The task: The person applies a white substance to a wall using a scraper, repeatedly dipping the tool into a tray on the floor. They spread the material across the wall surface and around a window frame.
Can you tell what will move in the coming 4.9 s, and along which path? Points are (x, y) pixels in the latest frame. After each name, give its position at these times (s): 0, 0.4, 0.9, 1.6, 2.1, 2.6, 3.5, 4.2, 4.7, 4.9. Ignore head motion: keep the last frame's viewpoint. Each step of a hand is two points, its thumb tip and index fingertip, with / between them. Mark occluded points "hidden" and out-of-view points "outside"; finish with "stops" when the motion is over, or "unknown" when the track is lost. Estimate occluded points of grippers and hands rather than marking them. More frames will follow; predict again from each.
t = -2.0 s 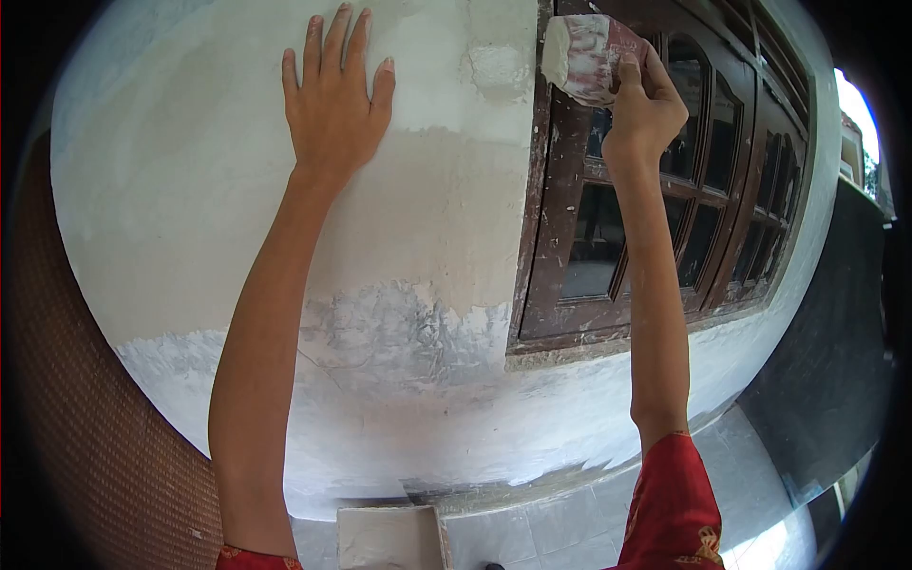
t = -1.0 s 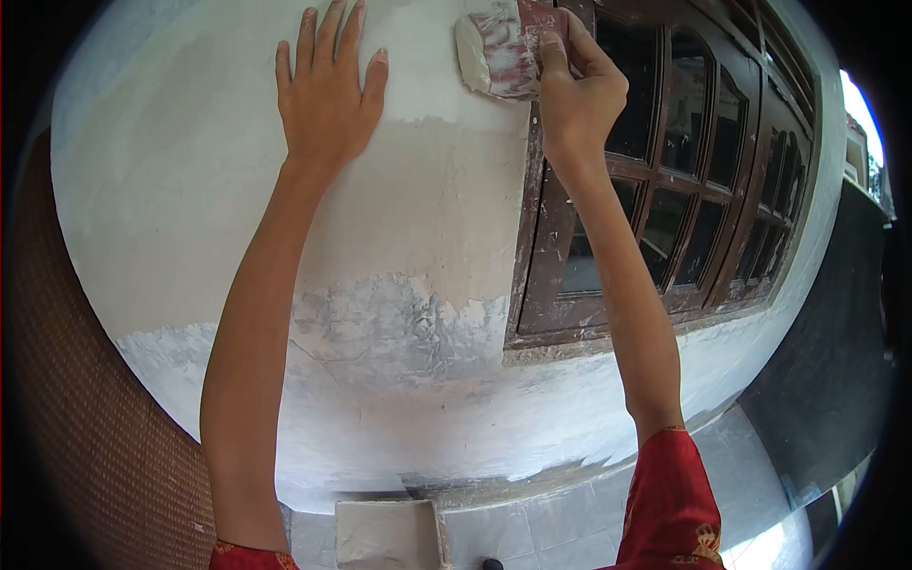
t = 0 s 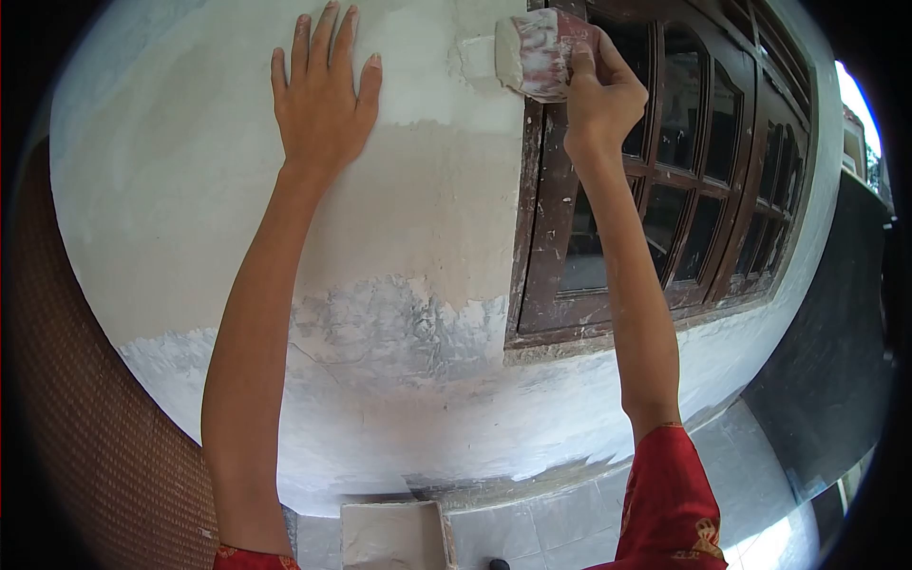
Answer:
red plaster-covered scraper: (547, 54) (549, 77) (557, 37) (400, 76) (154, 379) (122, 430) (365, 524) (356, 552) (352, 557) (350, 562)
left hand: (372, 60)/(356, 9) (365, 65)/(340, 14) (342, 68)/(312, 7) (148, 209)/(106, 138) (75, 353)/(27, 282) (96, 388)/(64, 340) (308, 530)/(294, 509) (340, 564)/(330, 554) (344, 568)/(340, 557) (344, 567)/(341, 557)
right hand: (580, 48)/(592, 29) (575, 70)/(583, 52) (607, 37)/(616, 26) (480, 55)/(550, 19) (175, 478)/(213, 292) (112, 466)/(120, 417) (370, 524)/(375, 515) (364, 554)/(359, 550) (360, 559)/(354, 556) (359, 562)/(352, 560)

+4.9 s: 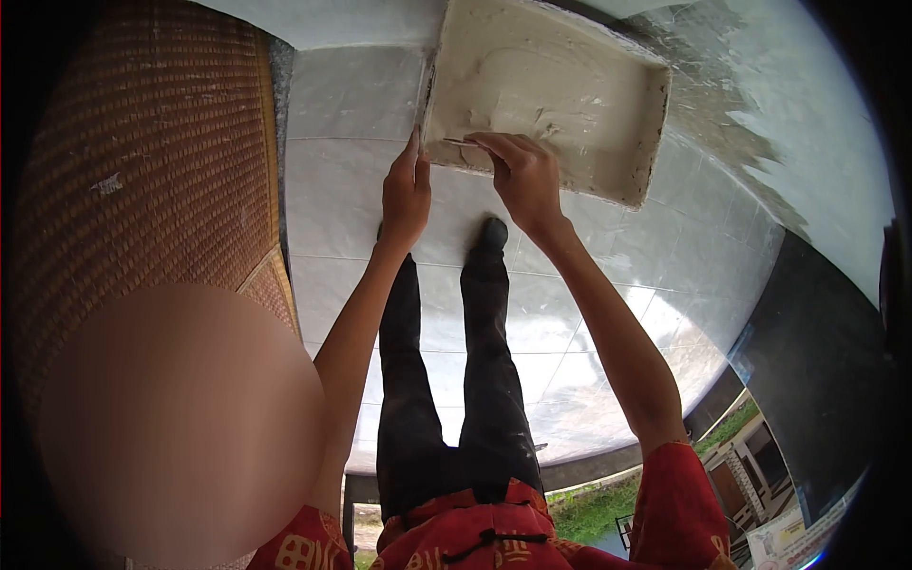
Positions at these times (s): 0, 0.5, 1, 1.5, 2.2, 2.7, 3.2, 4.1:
red plaster-covered scraper: (463, 142) (467, 155) (480, 145) (560, 119) hidden hidden hidden hidden
left hand: (426, 154)/(416, 126) (425, 156)/(417, 131) (424, 156)/(416, 133) (383, 108)/(362, 63) unknown
right hand: (488, 146)/(471, 138) (486, 155)/(474, 144) (496, 132)/(487, 118) (610, 108)/(583, 87) unknown

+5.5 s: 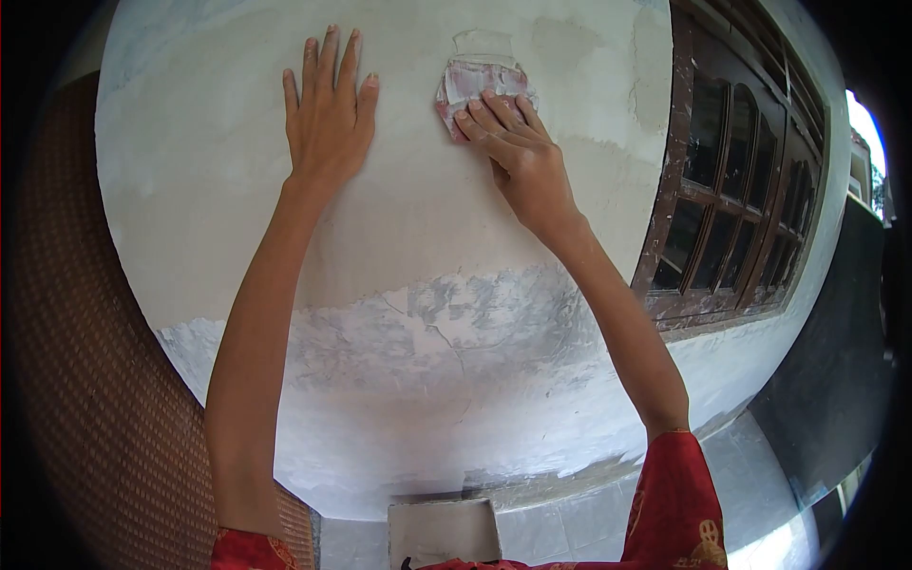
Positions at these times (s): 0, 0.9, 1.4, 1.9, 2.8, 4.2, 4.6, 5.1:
red plaster-covered scraper: (483, 95) (499, 35) (506, 27) (576, 18) (577, 47) (521, 33) (526, 39) (565, 31)
right hand: (494, 147)/(459, 115) (533, 9)/outside (547, 6)/outside (608, 1)/outside (605, 41)/(618, 21) (561, 12)/outside (565, 20)/(577, 5) (598, 11)/outside

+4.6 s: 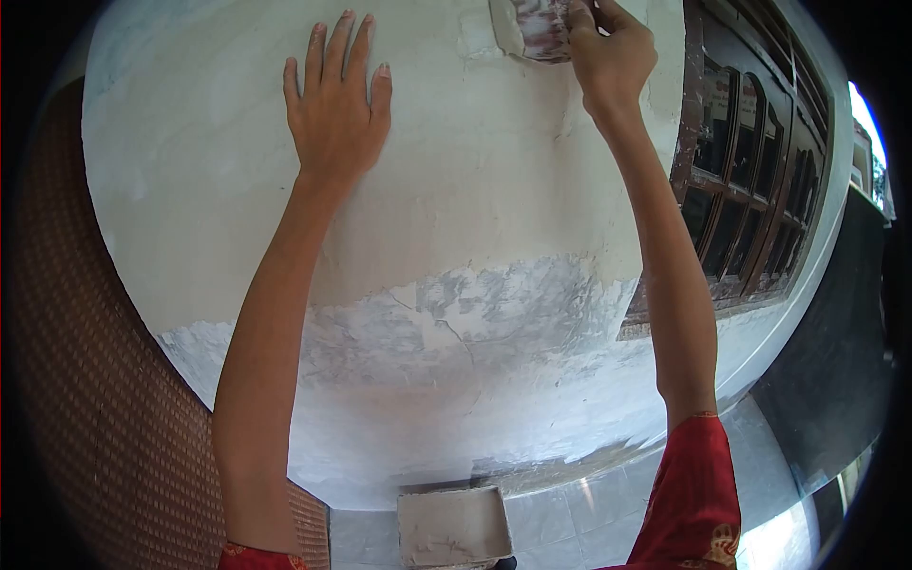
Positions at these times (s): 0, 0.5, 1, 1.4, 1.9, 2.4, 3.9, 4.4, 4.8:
red plaster-covered scraper: (536, 24) (577, 18) (535, 33) (536, 48) (518, 45) (593, 27) (502, 18) (574, 12) (588, 34)
right hand: (578, 6)/outside outside (574, 17)/(587, 2) (573, 37)/(585, 17) (558, 32)/(571, 10) (625, 27)/(640, 16) outside outside (618, 28)/(631, 17)

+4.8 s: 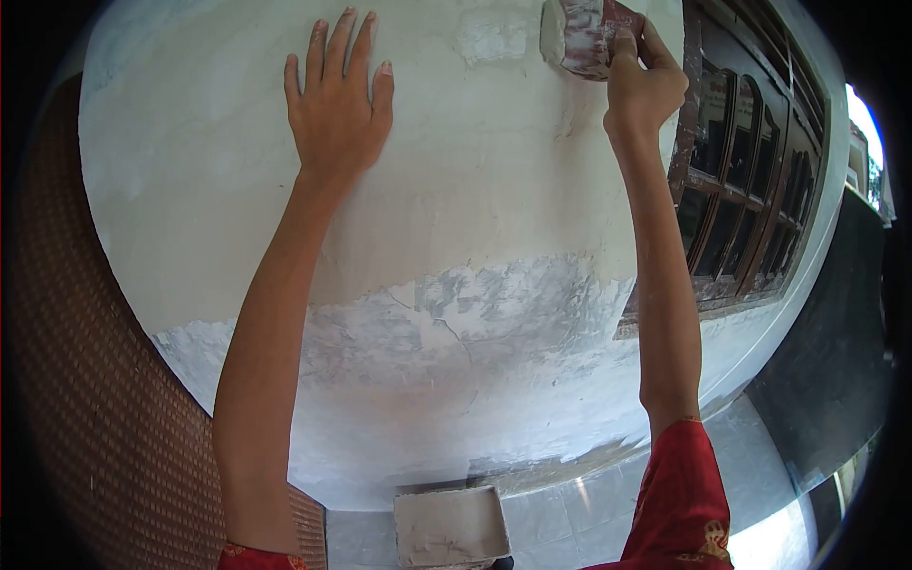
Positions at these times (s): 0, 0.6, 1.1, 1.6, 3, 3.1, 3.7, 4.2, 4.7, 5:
red plaster-covered scraper: (589, 36) (519, 48) (540, 55) (588, 32) (607, 26) (611, 25) (541, 62) (689, 282) (529, 472) (438, 495)
right hand: (618, 30)/(631, 19) (562, 35)/(572, 16) (578, 46)/(590, 29) (622, 23)/(632, 11) (637, 26)/(649, 18) (648, 23)/(655, 14) (605, 52)/(627, 31) (771, 290)/(757, 227) (586, 482)/(596, 429) (464, 501)/(471, 473)

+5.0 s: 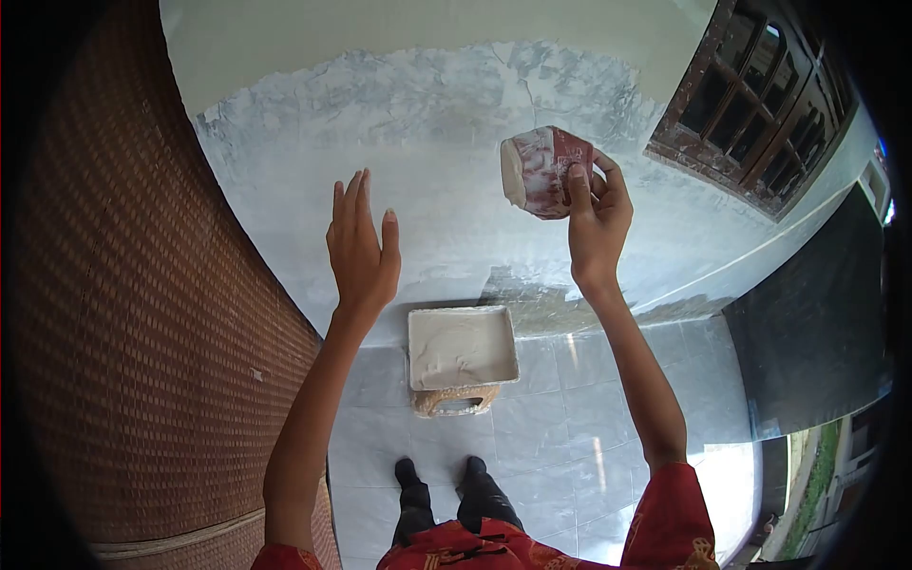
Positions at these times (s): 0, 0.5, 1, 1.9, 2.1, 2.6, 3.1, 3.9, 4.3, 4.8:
red plaster-covered scraper: (546, 172) (480, 309) (451, 359) (430, 376) (430, 376) (443, 369) (470, 311) (553, 123) (601, 29) outside
left hand: (390, 213)/(363, 174) (399, 348)/(383, 331) (412, 378)/(400, 372) (411, 387)/(406, 380) (411, 387)/(406, 380) (410, 386)/(405, 379) (412, 325)/(403, 309) (417, 103)/(407, 58) outside outside
right hand: (576, 166)/(576, 153) (491, 307)/(492, 298) (459, 355)/(455, 350) (436, 372)/(430, 370) (435, 372)/(429, 370) (447, 361)/(443, 356) (484, 302)/(478, 297) (588, 126)/(571, 112) (634, 35)/(616, 21) outside

